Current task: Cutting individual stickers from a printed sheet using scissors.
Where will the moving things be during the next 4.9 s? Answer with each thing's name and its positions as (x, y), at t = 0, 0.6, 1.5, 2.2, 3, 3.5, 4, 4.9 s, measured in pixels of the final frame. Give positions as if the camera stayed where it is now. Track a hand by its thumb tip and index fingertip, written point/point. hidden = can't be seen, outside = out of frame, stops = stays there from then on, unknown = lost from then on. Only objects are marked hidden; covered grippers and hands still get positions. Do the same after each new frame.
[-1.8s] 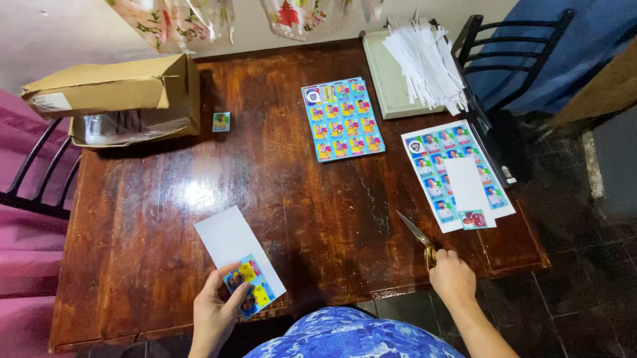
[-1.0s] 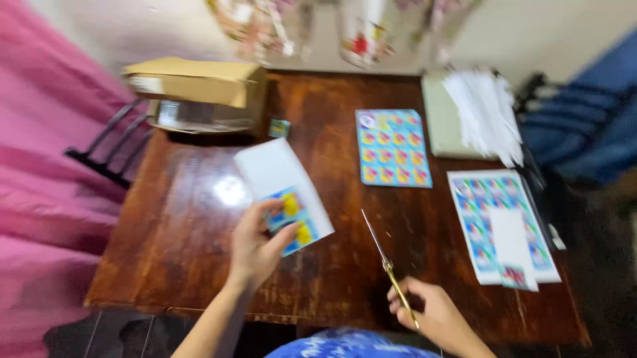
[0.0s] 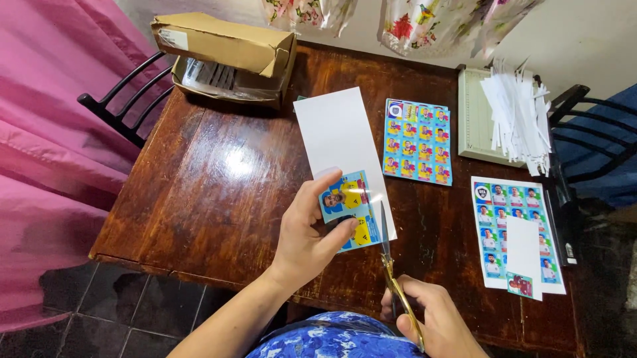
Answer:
white paper strip printed with two yellow stickers: (341, 154) (341, 156) (342, 156) (343, 156) (338, 155) (337, 156) (337, 158) (347, 172)
left hand: (353, 223)/(340, 175) (354, 226)/(340, 178) (354, 228)/(341, 179) (356, 228)/(342, 179) (352, 227)/(338, 179) (352, 229)/(337, 180) (351, 230)/(334, 180) (357, 243)/(341, 192)
right hand: (403, 315)/(391, 307) (402, 317)/(391, 308) (402, 317)/(393, 304) (403, 320)/(394, 302) (393, 321)/(394, 310) (387, 319)/(396, 312) (384, 314)/(395, 310) (377, 312)/(396, 313)

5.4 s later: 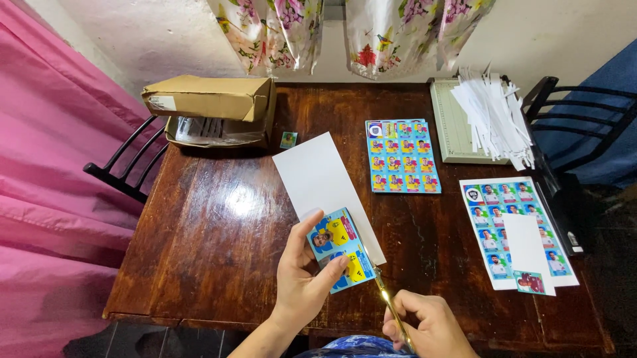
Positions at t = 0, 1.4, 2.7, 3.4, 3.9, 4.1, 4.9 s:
gold-handled scissors: (379, 279) (408, 274) (356, 267) stops
white paper strip printed with two yellow stickers: (322, 194) (268, 206) (307, 225) stops
left hand: (344, 260)/(323, 215) (280, 235)/(273, 207) (336, 253)/(319, 226) stops
right hand: (382, 324)/(399, 323) (423, 322)/(420, 319) (362, 316)/(364, 307) (361, 315)/(357, 299) (361, 315)/(362, 307) (362, 317)/(365, 312) (360, 319)/(366, 313)

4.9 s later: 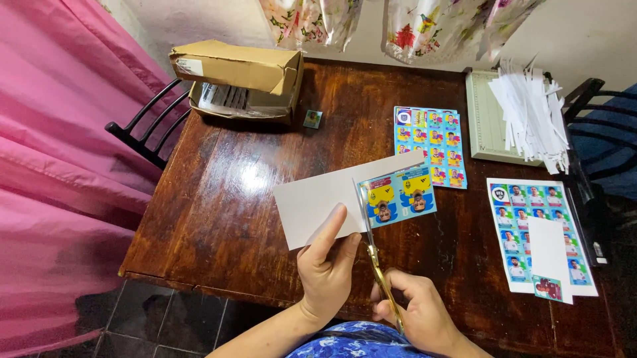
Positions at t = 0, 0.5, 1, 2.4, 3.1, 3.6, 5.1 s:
gold-handled scissors: (372, 252) (372, 253) (372, 252) (392, 255) (395, 255) (395, 255) (408, 170)
white paper strip printed with two yellow stickers: (328, 204) (326, 206) (326, 206) (352, 221) (358, 221) (358, 221) (357, 199)
pair of yellow-shirt player stickers: hidden hidden (390, 194) (419, 217) (420, 218) (418, 217) (398, 236)
left hand: (356, 237)/(343, 209) (356, 239)/(342, 211) (355, 238)/(342, 210) (371, 264)/(370, 228) (376, 262)/(377, 228) (377, 260)/(377, 227) (376, 237)/(368, 220)
right hand: (375, 306)/(379, 300) (371, 303)/(379, 304) (369, 304)/(381, 305) (389, 284)/(381, 279) (391, 278)/(387, 281) (390, 276)/(386, 278) (389, 209)/(398, 209)

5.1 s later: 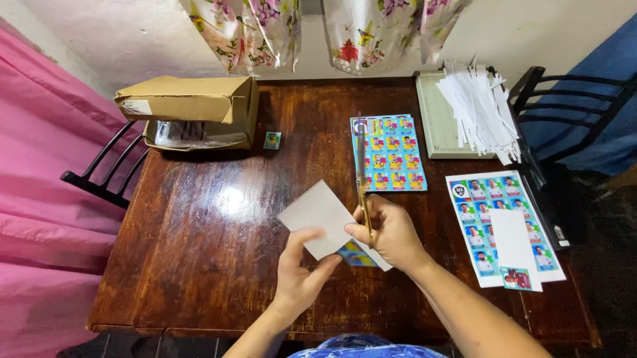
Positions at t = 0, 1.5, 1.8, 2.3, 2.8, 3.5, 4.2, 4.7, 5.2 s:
gold-handled scissors: (361, 186) (529, 233) (520, 244) (567, 242) (434, 222) (354, 291) stops
white paper strip printed with two yellow stickers: (321, 218) (445, 112) stops
pair of yellow-shirt player stickers: (356, 256) (334, 280) (339, 275) (341, 286) stops
white paper strip printed with one maroon sticker: (514, 245) (503, 240) (503, 238) (511, 238) (363, 216) (268, 204) (278, 204) stops
left hand: (338, 257)/(327, 242) (327, 283)/(316, 257) (330, 284)/(319, 256) (320, 288)/(313, 266) (376, 280)/(370, 243) (310, 274)/(280, 229) stops
right hand: (347, 228)/(357, 226) (500, 250)/(532, 253) (495, 263)/(530, 264) (523, 259)/(539, 258) (409, 261)/(421, 250) (367, 351)/(375, 335) stops

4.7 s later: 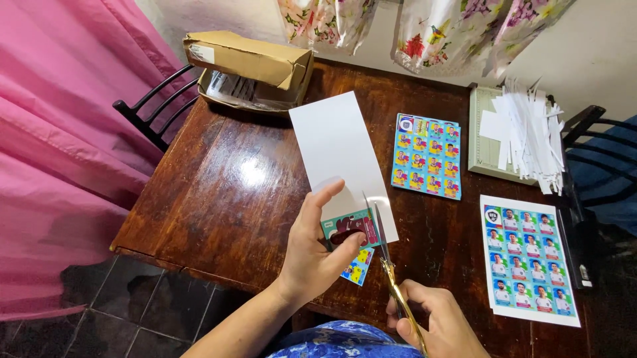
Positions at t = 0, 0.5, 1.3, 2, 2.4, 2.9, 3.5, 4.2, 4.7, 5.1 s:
gold-handled scissors: (388, 266) (387, 268) (386, 267) (384, 271) (390, 279) (389, 263) (405, 259) (400, 255) stops
white paper strip printed with one maroon sticker: (340, 162) (339, 162) (340, 163) (330, 165) (324, 198) (319, 183) (354, 200) (348, 195) stops
left hand: (357, 237)/(340, 184) (357, 239)/(339, 184) (359, 240)/(339, 184) (318, 209)/(314, 177) (314, 236)/(326, 228) (347, 218)/(346, 190) (380, 234)/(383, 206) (375, 233)/(376, 204) stops
right hand: (401, 321)/(398, 315) (394, 322)/(397, 316) (384, 325)/(398, 316) (387, 329)/(403, 317) (409, 335)/(418, 329) (398, 314)/(394, 309) (409, 309)/(398, 306) (401, 304)/(396, 305) (396, 308)/(396, 305) (393, 306)/(398, 305)

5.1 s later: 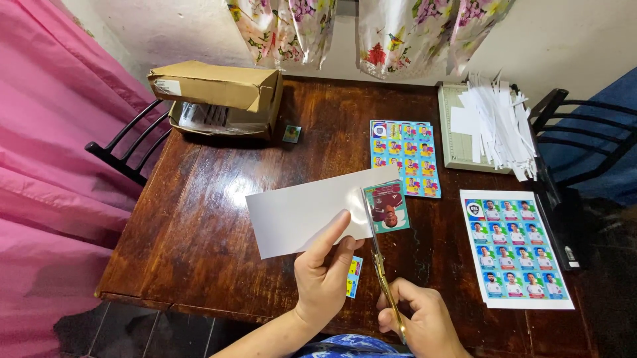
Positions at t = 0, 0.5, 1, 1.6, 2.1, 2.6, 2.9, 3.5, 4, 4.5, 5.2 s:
gold-handled scissors: (378, 260) (375, 261) (442, 247) (495, 205) (573, 141) (565, 284) (570, 286) (600, 304) outside (534, 172) (435, 293)
white paper strip printed with one maroon sticker: (316, 212) (308, 216) (317, 197) (462, 188) (530, 127) (488, 125) stops
single maroon-shirt player sticker: (386, 207) (375, 195) (388, 218) (388, 218) (388, 218) (387, 230) (385, 224) (376, 278) (331, 266) (336, 267) (346, 270)
sheet of white-shirt player stickers: (514, 248) (514, 248) (514, 248) (514, 248) (514, 248) (514, 248) (514, 248) (517, 251) (557, 239) (398, 220) (358, 181)
left hand: (351, 243)/(348, 214) (347, 246)/(343, 216) (325, 239)/(334, 234) (366, 260)/(371, 252) (375, 236)/(377, 227) (384, 218)/(391, 213) (379, 215)/(389, 208) (363, 280)/(375, 274) (322, 282)/(333, 262) (367, 263)/(372, 265) (360, 235)/(363, 237)
right hand: (379, 312)/(387, 310) (369, 310)/(382, 313) (413, 294)/(430, 289) (468, 215)/(482, 218) (536, 156)/(545, 159) (532, 293)/(574, 308) (537, 294)/(580, 305) (566, 308)/(583, 310) (631, 314)/outside (501, 215)/(510, 203) (432, 332)/(437, 325)

